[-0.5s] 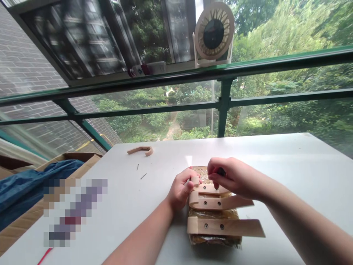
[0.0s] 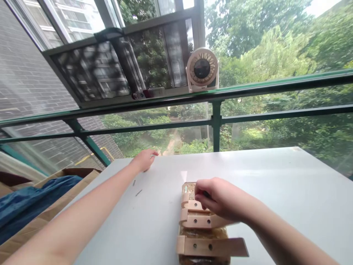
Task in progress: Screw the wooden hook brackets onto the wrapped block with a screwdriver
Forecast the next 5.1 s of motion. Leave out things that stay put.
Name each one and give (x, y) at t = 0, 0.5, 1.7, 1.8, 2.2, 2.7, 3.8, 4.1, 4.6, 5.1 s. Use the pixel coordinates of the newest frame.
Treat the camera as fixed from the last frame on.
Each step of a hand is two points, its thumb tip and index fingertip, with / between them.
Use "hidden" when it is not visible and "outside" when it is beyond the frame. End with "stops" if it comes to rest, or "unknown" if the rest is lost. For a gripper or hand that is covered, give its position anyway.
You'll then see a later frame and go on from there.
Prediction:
small black-handled screwdriver: (206, 195) (206, 195) (231, 176) (233, 173) (228, 176) (225, 178) (224, 184) (224, 184) (223, 183) (233, 175)
wooden hook bracket: (156, 153) (148, 163) (202, 173) (205, 175) (204, 183) (202, 187) stops
left hand: (158, 157)/(159, 157) (155, 160)/(153, 155) (190, 170)/(186, 169) (192, 174)/(189, 173) (191, 186)/(188, 176) (184, 187)/(186, 179) (183, 191)/(186, 187) (183, 190)/(187, 185) (184, 190)/(187, 185) (184, 192)/(185, 181)
right hand: (199, 199)/(203, 204) (201, 200)/(203, 203) (224, 179)/(226, 175) (226, 178)/(228, 175) (221, 180)/(225, 178) (217, 181)/(221, 182) (218, 188)/(220, 189) (219, 188)/(223, 189) (218, 187)/(221, 187) (224, 182)/(225, 172)

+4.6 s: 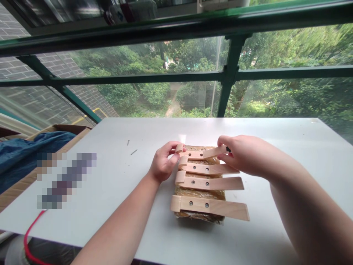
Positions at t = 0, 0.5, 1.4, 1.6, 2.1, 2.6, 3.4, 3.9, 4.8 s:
small black-handled screwdriver: (228, 149) (243, 141) (291, 141) (294, 142) (290, 145) (296, 150) (301, 148) (267, 133) (225, 137)
metal screw: (134, 152) (134, 152) (133, 153) (135, 153) (197, 150) (203, 152) (207, 154) (208, 155) hidden
left hand: (180, 153)/(184, 148) (180, 155)/(182, 144) (133, 155)/(132, 153) (135, 153)/(135, 153) (191, 146)/(194, 145) (198, 151)/(200, 150) (203, 154)/(205, 153) (202, 154)/(205, 153) (200, 155)/(203, 153)
right hand: (221, 153)/(223, 154) (230, 148)/(232, 138) (260, 158)/(260, 134) (263, 159)/(261, 135) (263, 161)/(259, 137) (273, 168)/(262, 141) (277, 169)/(266, 142) (273, 141)/(263, 131) (225, 144)/(219, 140)

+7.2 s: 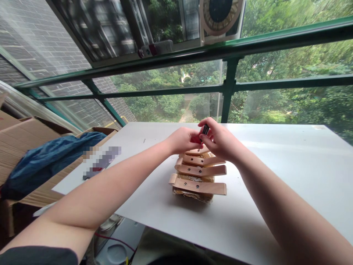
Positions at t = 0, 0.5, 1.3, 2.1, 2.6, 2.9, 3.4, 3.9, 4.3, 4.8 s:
small black-handled screwdriver: (204, 134) (204, 133) (206, 133) (202, 135) (205, 134) (202, 135) (204, 136) (207, 133) (224, 119) hidden
wooden hook bracket: (200, 151) (200, 151) (200, 150) (201, 149) (201, 149) (200, 149) (201, 150) (202, 150) (203, 149) (203, 144)
right hand: (203, 138)/(200, 129) (205, 138)/(201, 132) (204, 137)/(210, 133) (207, 134)/(199, 129) (206, 130)/(205, 131) (204, 132)/(205, 132) (205, 132)/(205, 133) (207, 130)/(208, 131) (236, 110)/(230, 107) (213, 147)/(211, 144)

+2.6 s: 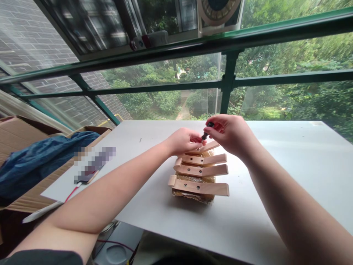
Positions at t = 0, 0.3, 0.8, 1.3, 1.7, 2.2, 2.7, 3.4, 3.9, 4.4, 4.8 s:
small black-handled screwdriver: (206, 133) (203, 134) (205, 135) (208, 132) (227, 117) hidden hidden hidden hidden (222, 123) (213, 132)
wooden hook bracket: (202, 149) (200, 149) (202, 150) (203, 150) (203, 148) (203, 143) (209, 148) (211, 150) (211, 149) (210, 149) (207, 150)
left hand: (204, 146)/(206, 145) (204, 144)/(203, 145) (205, 147)/(203, 144) (199, 152)/(201, 151) (201, 147)/(201, 147) (202, 147)/(201, 147) (208, 146)/(209, 146) (209, 151)/(209, 150) (209, 151)/(210, 152) (206, 150)/(213, 139) (204, 150)/(205, 148)
right hand: (207, 129)/(206, 129) (205, 131)/(206, 131) (206, 131)/(206, 132) (208, 129)/(209, 130) (240, 106)/(233, 104) (214, 146)/(211, 143) (227, 151)/(224, 149) (230, 153)/(227, 151) (229, 152)/(227, 152) (227, 118)/(222, 115) (213, 127)/(209, 125)

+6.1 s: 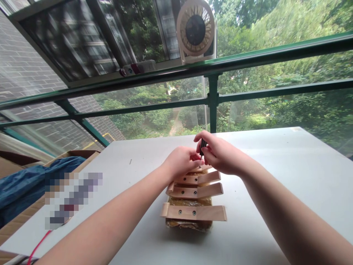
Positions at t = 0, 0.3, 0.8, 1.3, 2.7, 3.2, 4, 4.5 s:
left hand: (202, 162)/(200, 165) (200, 163)/(201, 166) (199, 165)/(199, 168) (197, 165)/(199, 168) (199, 166)/(203, 167) (201, 165)/(202, 165) (200, 167)/(202, 165) (195, 173)/(198, 172)
right hand: (206, 151)/(197, 146) (202, 153)/(198, 152) (199, 153)/(201, 151) (197, 153)/(193, 146) (200, 155)/(201, 151) (199, 155)/(207, 149) (206, 153)/(202, 150) (205, 156)/(202, 152)

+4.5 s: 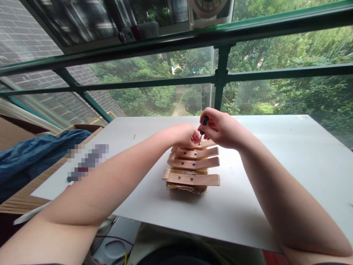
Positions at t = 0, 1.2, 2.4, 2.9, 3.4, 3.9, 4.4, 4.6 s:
left hand: (194, 148)/(197, 148) (203, 140)/(199, 142) (202, 139)/(203, 139) (203, 138)/(203, 139) (199, 143)/(203, 138) (196, 145)/(200, 145) stops
right hand: (205, 130)/(203, 126) (208, 128)/(202, 125) (208, 127)/(201, 125) (201, 125)/(209, 124) (209, 128)/(199, 124) (206, 127)/(203, 125) (204, 126)/(209, 124) (202, 123)/(210, 125)

